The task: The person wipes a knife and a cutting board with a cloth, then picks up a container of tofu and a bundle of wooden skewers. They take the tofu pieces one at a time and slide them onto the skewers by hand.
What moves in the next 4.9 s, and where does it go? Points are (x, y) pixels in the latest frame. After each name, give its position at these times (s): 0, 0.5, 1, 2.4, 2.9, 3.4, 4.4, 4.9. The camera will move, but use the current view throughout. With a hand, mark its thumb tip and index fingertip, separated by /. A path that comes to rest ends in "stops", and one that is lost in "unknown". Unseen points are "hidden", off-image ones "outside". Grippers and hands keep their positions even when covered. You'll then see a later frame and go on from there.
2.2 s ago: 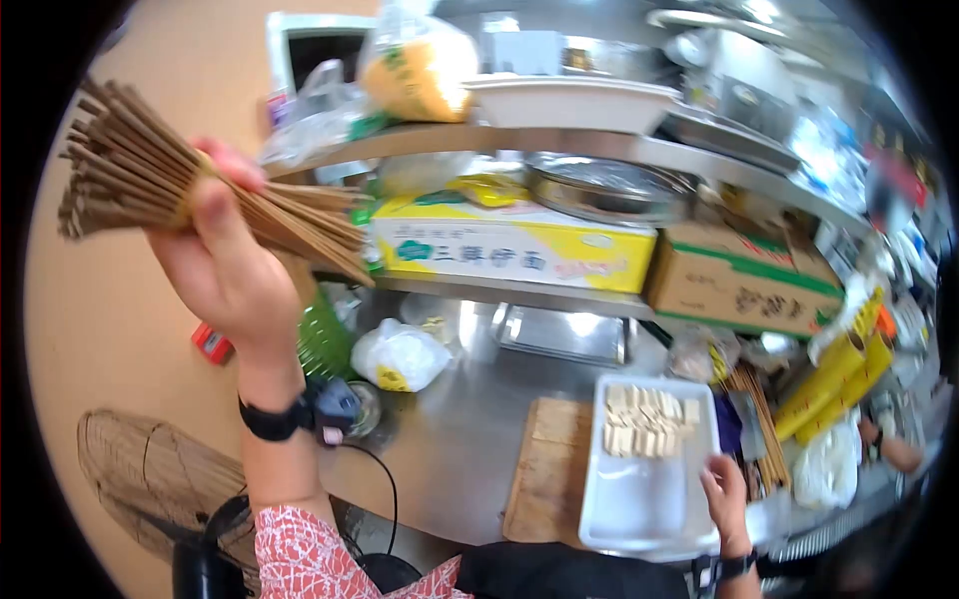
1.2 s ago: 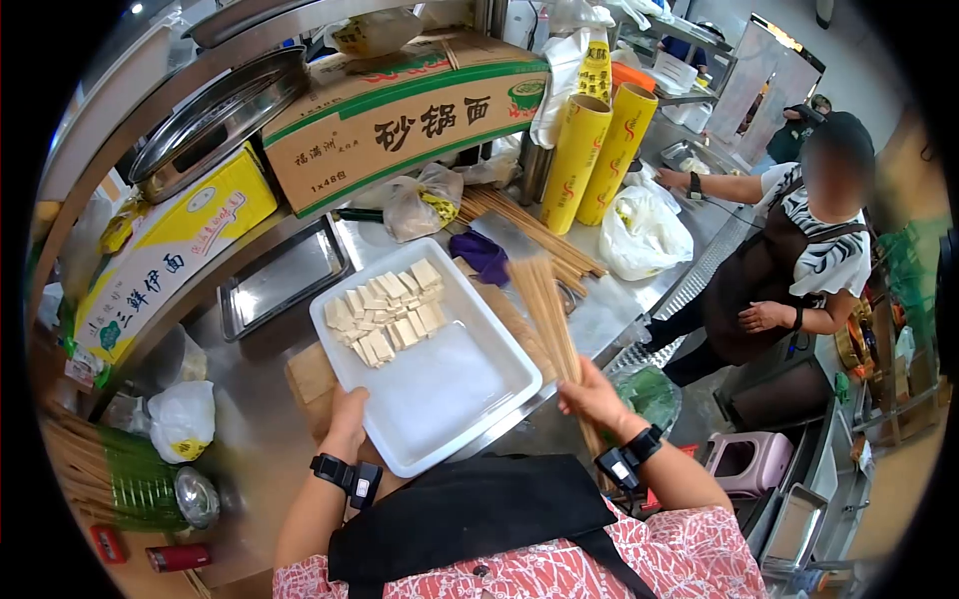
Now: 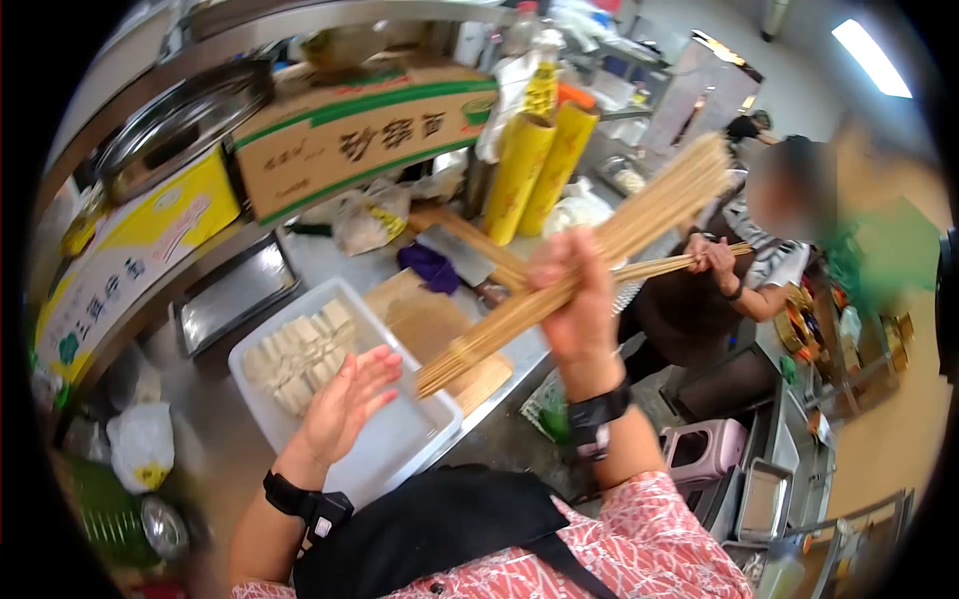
bundle of wooden skewers: (577, 265) (615, 245) (405, 383) (407, 420) (507, 327) (544, 246) (563, 320) (468, 311)
left hand: (346, 354)/(387, 351) (322, 356)/(351, 350) (319, 383)/(343, 353) (340, 370)/(356, 373) (531, 310)/(528, 294) (562, 231)/(568, 216) (594, 326)/(588, 317) (464, 258)/(459, 259)
right hand: (588, 232)/(572, 246) (519, 254)/(521, 255) (432, 437)/(434, 439) (446, 312)/(419, 332) (509, 206)/(490, 207) (627, 183)/(618, 179) (577, 159)/(562, 155) (503, 315)/(483, 329)

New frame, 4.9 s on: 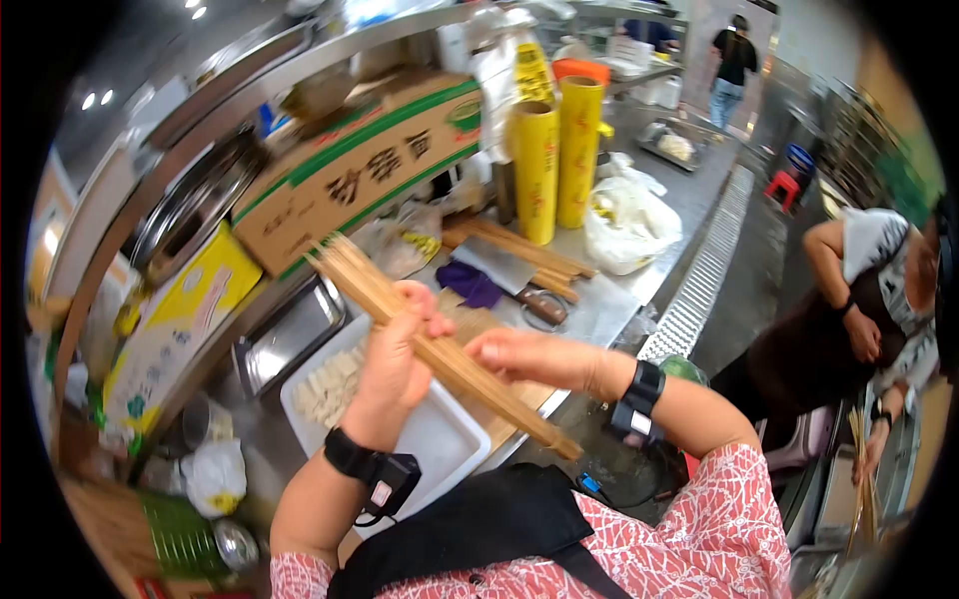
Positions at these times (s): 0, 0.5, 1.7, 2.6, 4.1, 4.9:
bundle of wooden skewers: (435, 349) (473, 443) (468, 409) (443, 408) (435, 418) (437, 419)
left hand: (419, 295)/(419, 295) (381, 384)/(385, 382) (328, 424)/(335, 424) (373, 413)/(356, 394) (326, 401)/(331, 394) (334, 397)/(334, 388)
right hand: (481, 346)/(470, 360) (469, 461)/(466, 466) (452, 413)/(450, 414) (441, 423)/(435, 417) (443, 444)/(435, 435) (444, 444)/(437, 434)

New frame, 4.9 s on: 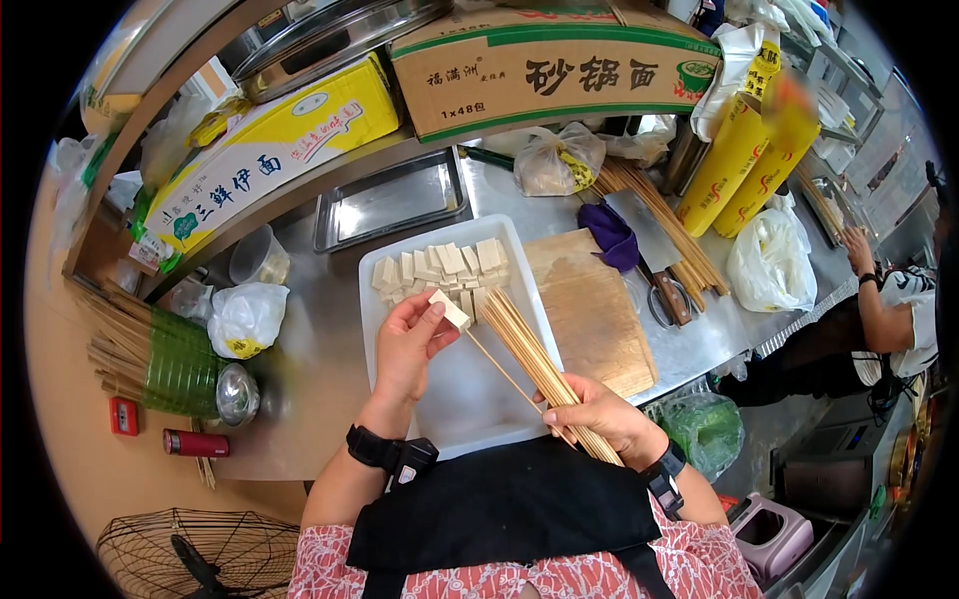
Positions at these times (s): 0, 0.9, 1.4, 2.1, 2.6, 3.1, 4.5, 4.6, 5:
bundle of wooden skewers: (550, 383) (574, 383) (577, 376) (564, 378) (560, 380) (563, 379) (548, 381) stops
tofu piece: (450, 310) (490, 333) (513, 339) (495, 336) (481, 334) hidden hidden hidden hidden
tofu piece: hidden hidden hidden hidden hidden (478, 335) (462, 314) (467, 315) (483, 321)
left hand: (439, 305)/(440, 292) (483, 328)/(486, 320) (439, 308)/(438, 304) (461, 332)/(458, 300) (453, 333)/(459, 314) (471, 340)/(477, 330) (464, 314)/(457, 293) (469, 316)/(462, 294) (485, 322)/(480, 304)
right hand: (546, 416)/(540, 399) (560, 405)/(553, 386) (571, 404)/(563, 383) (558, 404)/(548, 382) (555, 403)/(546, 383) (555, 403)/(547, 380) (543, 411)/(536, 383) stops

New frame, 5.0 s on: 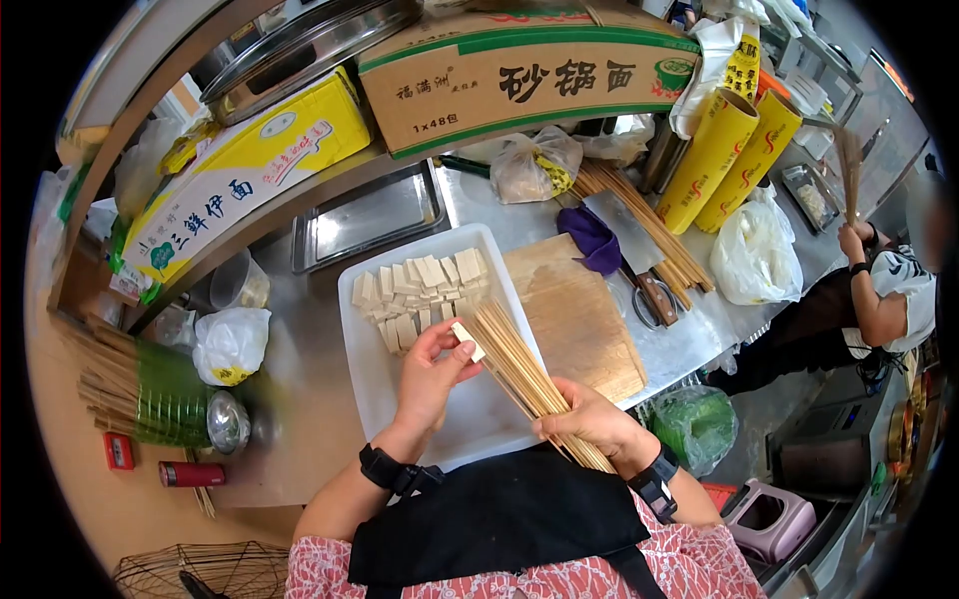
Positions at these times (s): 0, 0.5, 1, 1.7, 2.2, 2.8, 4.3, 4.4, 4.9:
tofu piece: (468, 341) (474, 347) (490, 359) hidden hidden hidden hidden hidden hidden
tofu piece: (447, 311) (447, 311) (444, 316) (430, 335) (431, 327) (428, 323) (457, 336) (468, 338) (484, 363)
left hand: (470, 343)/(464, 323) (454, 323)/(436, 313) (443, 325)/(435, 309) (437, 332)/(430, 318) (418, 317)/(427, 309) (420, 315)/(423, 303) (450, 329)/(452, 313) (431, 323)/(431, 314) (449, 338)/(434, 320)

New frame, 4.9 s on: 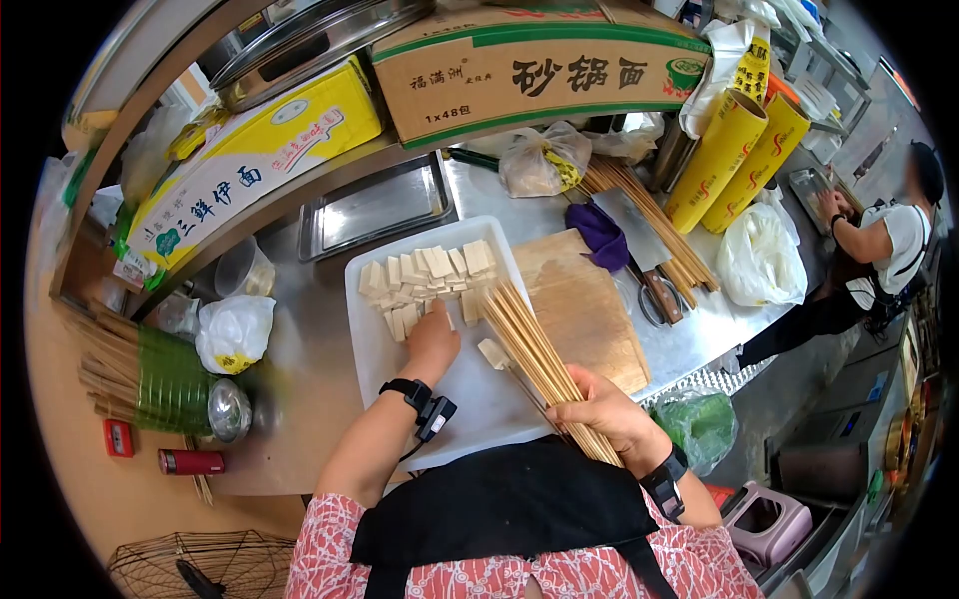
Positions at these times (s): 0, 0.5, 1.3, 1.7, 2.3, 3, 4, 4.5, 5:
tofu piece: (441, 311) (428, 319) (449, 358) (432, 329) (433, 324) (438, 325) (452, 328) (453, 325) (471, 333)
left hand: (455, 330)/(441, 311) (419, 319)/(426, 307) (465, 326)/(467, 330) (424, 316)/(432, 306) (429, 311)/(429, 297) (429, 306)/(434, 298) (449, 315)/(450, 300) (443, 313)/(444, 301) (468, 323)/(468, 311)
right hand: (553, 413)/(541, 387) (538, 417)/(531, 389) (538, 415)/(532, 394) (535, 419)/(530, 395) (534, 424)/(530, 401) (532, 426)/(527, 404) (532, 424)/(530, 401) (534, 424)/(531, 394) (535, 419)/(531, 393)

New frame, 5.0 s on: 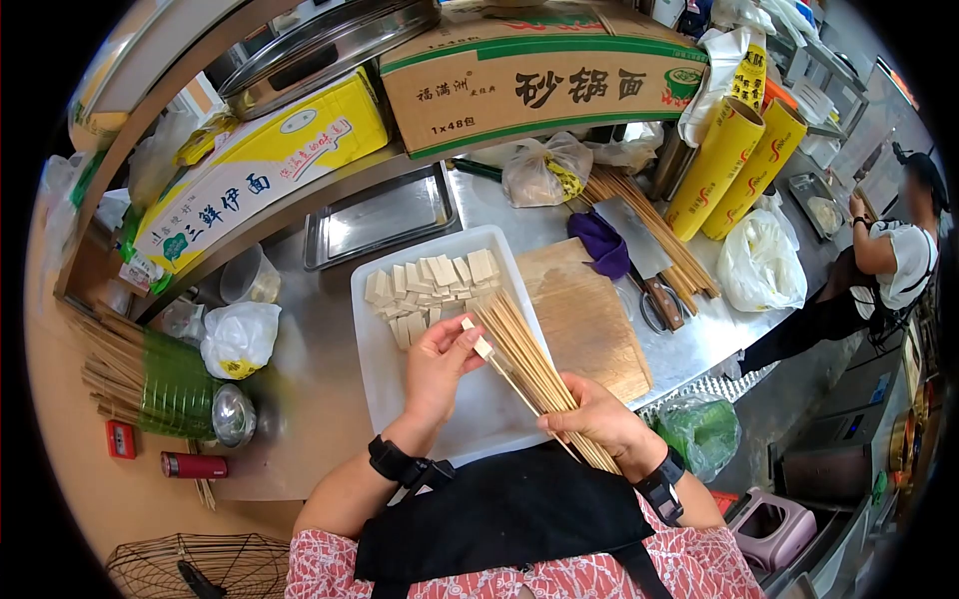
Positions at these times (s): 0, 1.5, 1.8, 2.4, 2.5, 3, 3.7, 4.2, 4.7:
tofu piece: (477, 338) (482, 353) (475, 358) (477, 356) (474, 357) (471, 357) (475, 356) (488, 360) (486, 362)
tofu piece: hidden (438, 318) (429, 327) (422, 326) (424, 321) (436, 318) (442, 320) (470, 335) (499, 358)
left hand: (474, 329)/(473, 317) (434, 316)/(438, 310) (427, 327)/(432, 310) (421, 325)/(421, 307) (419, 320)/(420, 304) (426, 314)/(428, 301) (435, 319)/(435, 300) (469, 337)/(465, 312) (472, 319)/(462, 317)

